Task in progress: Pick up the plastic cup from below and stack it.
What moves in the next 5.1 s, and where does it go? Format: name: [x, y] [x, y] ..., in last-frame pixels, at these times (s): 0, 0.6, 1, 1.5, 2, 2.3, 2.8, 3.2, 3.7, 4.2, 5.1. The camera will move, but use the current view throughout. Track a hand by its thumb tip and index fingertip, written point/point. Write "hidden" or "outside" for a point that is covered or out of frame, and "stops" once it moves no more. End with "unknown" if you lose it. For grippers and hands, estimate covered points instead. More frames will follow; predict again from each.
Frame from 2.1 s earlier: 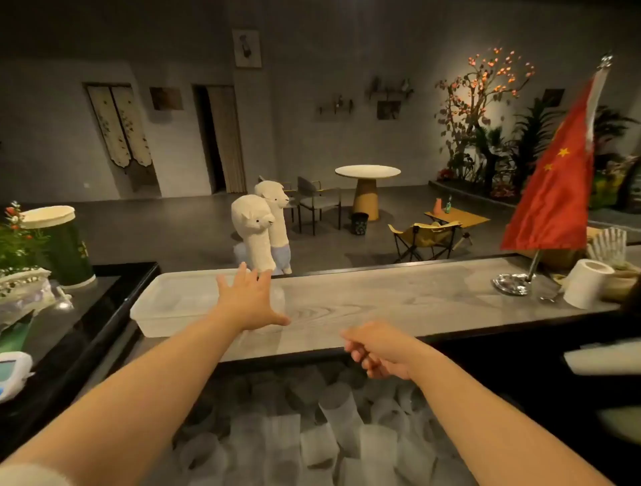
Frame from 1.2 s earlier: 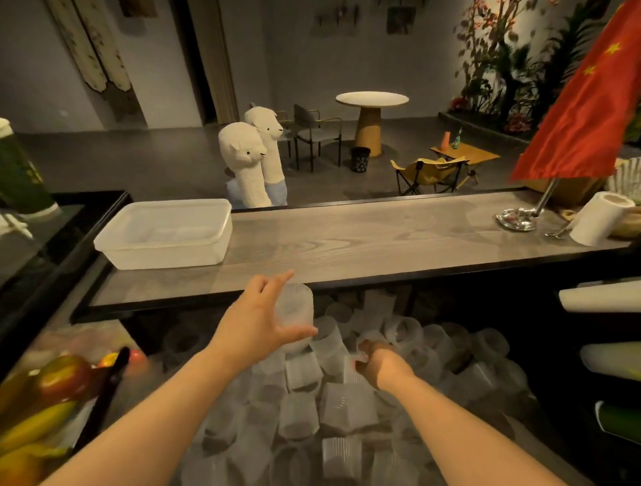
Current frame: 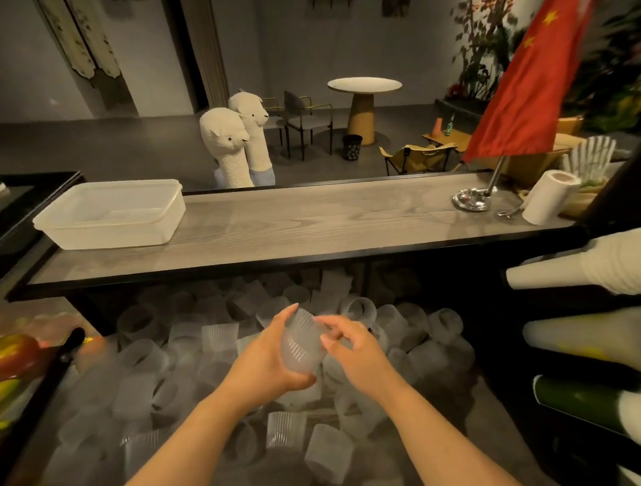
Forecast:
stack of ribbed clear plastic cups: [301, 345] [312, 340] [312, 333] [327, 336] [341, 336] [332, 338] [316, 336] [324, 338] [342, 339] [340, 337] [349, 330]
ribbed clear plastic cup: hidden [363, 338] [367, 333] [355, 315] hidden hidden hidden hidden hidden hidden hidden
ribbed clear plastic cup: [392, 324] [392, 324] [392, 324] [392, 324] [392, 324] [392, 324] [385, 318] [396, 321] [357, 318] [348, 322] [357, 311]
left hand: [317, 379]/[298, 302] [328, 363]/[312, 312] [330, 359]/[308, 294] [343, 369]/[323, 285] [353, 365]/[353, 303] [345, 365]/[340, 310] [330, 360]/[322, 303] [335, 364]/[329, 306] [349, 369]/[339, 289] [348, 371]/[343, 292] [362, 357]/[342, 287]
right hand: [321, 333]/[310, 323] [387, 337]/[378, 326] [386, 331]/[384, 322] [365, 315]/[365, 297] [353, 324]/[344, 312] [385, 325]/[378, 310] [391, 329]/[387, 323] [394, 333]/[403, 330] [370, 309]/[371, 333] [361, 313]/[362, 331] [364, 301]/[368, 315]

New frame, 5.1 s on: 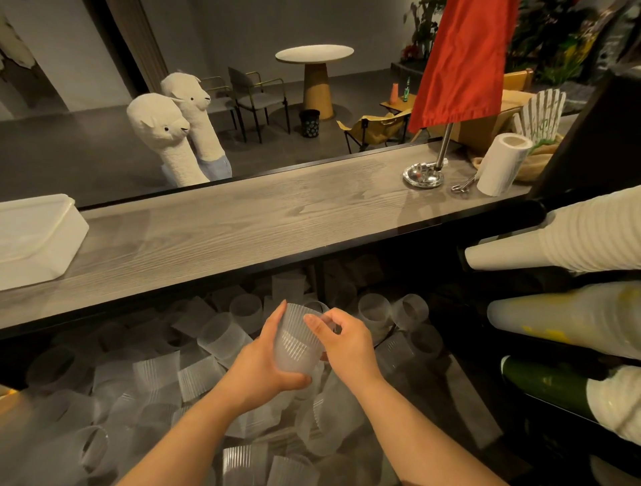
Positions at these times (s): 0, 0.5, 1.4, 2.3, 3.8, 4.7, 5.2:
stack of ribbed clear plastic cups: [295, 350] [287, 337] [277, 354] [274, 373] [302, 353] [337, 326] [335, 328]
ribbed clear plastic cup: [425, 343] [425, 343] [421, 340] [299, 344] hidden hidden hidden
ribbed clear plastic cup: [395, 354] [395, 354] [395, 354] hidden [364, 350] [360, 313] hidden
left hand: [312, 379]/[284, 299] [308, 360]/[281, 292] [294, 383]/[280, 310] [281, 413]/[275, 311] [313, 391]/[298, 307] [353, 361]/[331, 285] [349, 362]/[327, 291]
right hand: [308, 315]/[315, 330] [305, 328]/[297, 325] [391, 363]/[404, 330] [329, 328]/[325, 334] [376, 353]/[374, 350] [361, 308]/[348, 310] [409, 346]/[403, 343]

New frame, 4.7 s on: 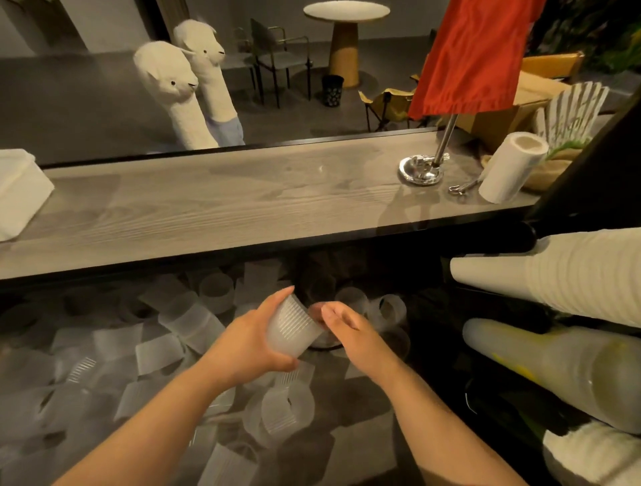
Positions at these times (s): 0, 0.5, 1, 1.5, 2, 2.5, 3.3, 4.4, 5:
stack of ribbed clear plastic cups: [291, 328] [292, 328] [297, 336] [298, 339] [283, 327] [284, 329] [286, 336] [275, 334] [271, 328]
ribbed clear plastic cup: [395, 344] [392, 339] [357, 321] [318, 324] hidden hidden hidden hidden hidden
ribbed clear plastic cup: [387, 312] [387, 312] [387, 312] [387, 312] [391, 305] [392, 304] [306, 323] hidden hidden
ribbed clear plastic cup: [352, 302] [352, 302] [352, 302] [352, 302] [352, 302] [352, 302] [352, 302] [340, 302] [282, 311]
left hand: [301, 366]/[292, 282] [300, 365]/[290, 287] [298, 377]/[298, 293] [299, 382]/[306, 292] [285, 367]/[286, 281] [284, 367]/[291, 286] [283, 381]/[281, 285] [274, 375]/[276, 292] [274, 366]/[267, 287]
right hand: [320, 311]/[308, 311] [376, 350]/[372, 345] [362, 312]/[369, 296] [318, 318]/[309, 326] [368, 316]/[369, 307] [381, 317]/[387, 294] [305, 327]/[297, 327] [351, 293]/[352, 279] [300, 314]/[290, 293]

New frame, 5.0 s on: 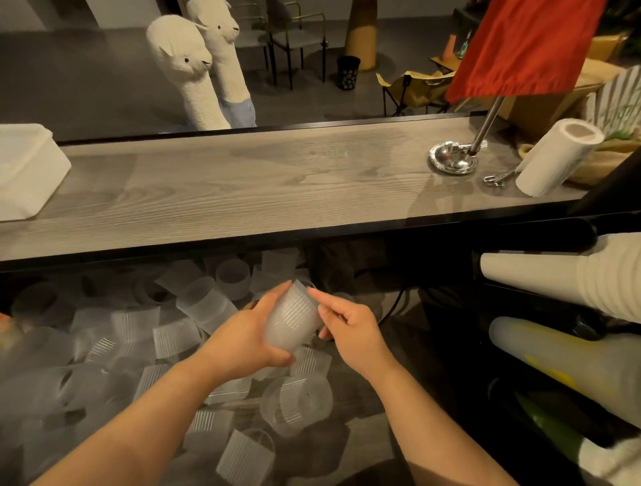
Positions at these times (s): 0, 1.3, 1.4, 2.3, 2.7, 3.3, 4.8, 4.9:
stack of ribbed clear plastic cups: [291, 320] [284, 319] [282, 320] [269, 310] [262, 316] [272, 340] [227, 321] [221, 326]
ribbed clear plastic cup: hidden [339, 287] [327, 296] hidden hidden hidden hidden hidden
ribbed clear plastic cup: hidden hidden hidden [342, 268] [341, 277] [320, 312] hidden hidden
left hand: [294, 359]/[288, 277] [275, 364]/[279, 278] [275, 363]/[280, 277] [265, 352]/[263, 272] [256, 357]/[257, 278] [260, 393]/[263, 299] [230, 367]/[213, 287] [226, 372]/[205, 293]
right hand: [322, 306]/[312, 284] [349, 285]/[339, 279] [334, 292]/[321, 290] [335, 283]/[334, 283] [341, 288]/[339, 288] [338, 318]/[337, 293] [347, 240]/[358, 235] [343, 242]/[356, 231]

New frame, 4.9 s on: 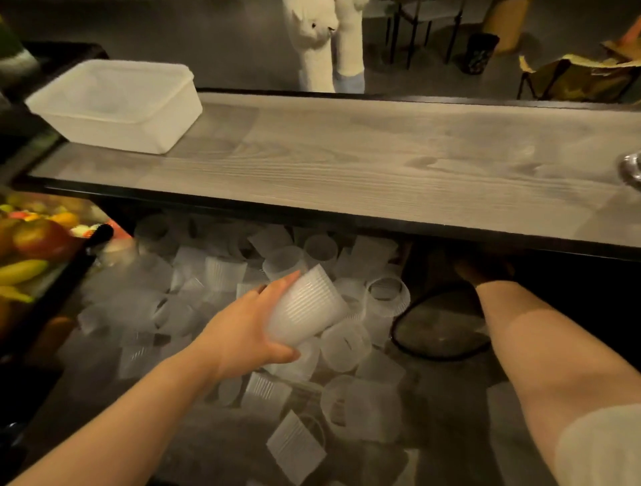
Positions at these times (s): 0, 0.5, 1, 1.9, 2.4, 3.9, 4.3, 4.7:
stack of ribbed clear plastic cups: [306, 306] [297, 330] [277, 362] [217, 319] [217, 351] [232, 352] [223, 342] [242, 363]
ribbed clear plastic cup: hidden [465, 278] [334, 326] hidden hidden hidden hidden hidden
ribbed clear plastic cup: [296, 447] [296, 447] [296, 447] [291, 429] [309, 399] hidden hidden hidden
ribbed clear plastic cup: hidden hidden hidden [348, 437] [348, 437] [348, 437] [351, 414] [292, 364]
left hand: [300, 355]/[297, 266] [293, 384]/[284, 290] [258, 421]/[274, 312] [202, 373]/[209, 275] [193, 407]/[217, 303] [211, 413]/[226, 308] [204, 401]/[214, 299] [218, 425]/[243, 318]
right hand: [449, 247]/[467, 238] [473, 285]/[482, 294] [359, 329]/[353, 324] [262, 442]/[300, 406] [306, 397]/[314, 382] [353, 401]/[392, 359] [343, 416]/[388, 368] [341, 335]/[367, 298]

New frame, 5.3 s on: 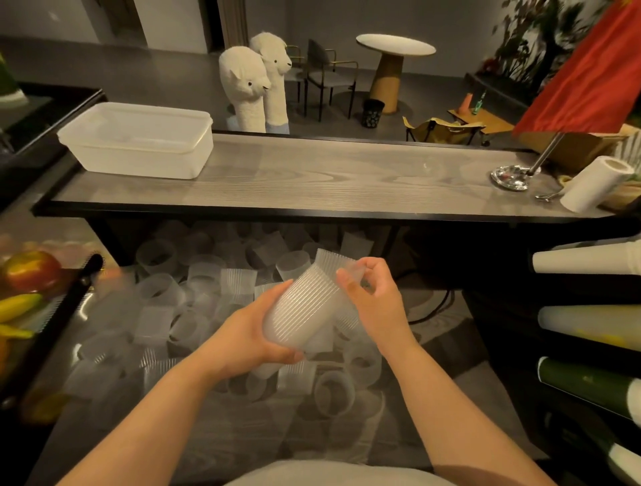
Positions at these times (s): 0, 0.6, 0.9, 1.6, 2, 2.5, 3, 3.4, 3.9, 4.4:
stack of ribbed clear plastic cups: [302, 309] [298, 302] [304, 304] [307, 317] [305, 314] [286, 280] [283, 292] [289, 303] [271, 311] [241, 296]
ribbed clear plastic cup: hidden [362, 351] [363, 354] [363, 284] [337, 296] hidden hidden hidden hidden hidden
ribbed clear plastic cup: hidden [352, 319] [352, 319] hidden hidden [350, 315] [351, 295] [356, 264] [306, 295] hidden
left hand: [302, 359]/[296, 281] [295, 352]/[284, 277] [299, 354]/[288, 280] [297, 372]/[299, 288] [291, 367]/[297, 286] [274, 327]/[270, 254] [271, 339]/[270, 268] [273, 353]/[278, 277] [255, 367]/[266, 280] [240, 339]/[229, 274]
right hand: [340, 271]/[349, 265] [371, 316]/[379, 322] [383, 354]/[385, 352] [372, 295]/[361, 280] [353, 301]/[335, 282] [350, 317]/[361, 294] [369, 284]/[370, 269] [366, 259]/[356, 258] [300, 284]/[289, 291] [314, 328]/[328, 312]

